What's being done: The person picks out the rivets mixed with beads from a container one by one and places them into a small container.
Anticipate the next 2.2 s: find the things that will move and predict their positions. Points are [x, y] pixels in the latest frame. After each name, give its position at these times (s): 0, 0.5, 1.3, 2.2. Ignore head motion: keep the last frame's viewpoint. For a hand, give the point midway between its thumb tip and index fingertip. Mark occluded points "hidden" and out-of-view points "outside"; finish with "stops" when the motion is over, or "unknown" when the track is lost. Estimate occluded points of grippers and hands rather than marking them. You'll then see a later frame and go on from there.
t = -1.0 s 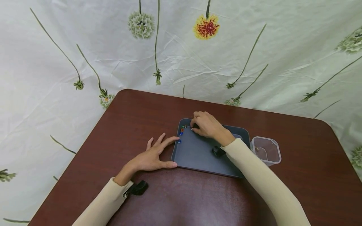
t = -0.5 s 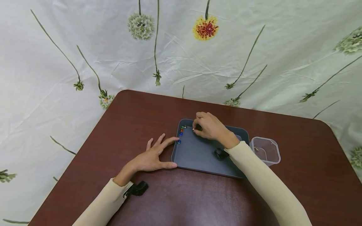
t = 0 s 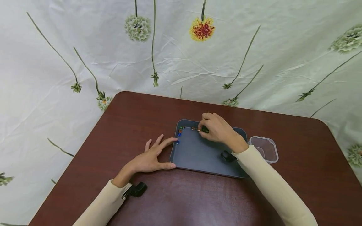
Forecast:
small metal rivet: [199, 131] [209, 131] [237, 131] hidden
right hand: [193, 131] [203, 131] [231, 132] unknown

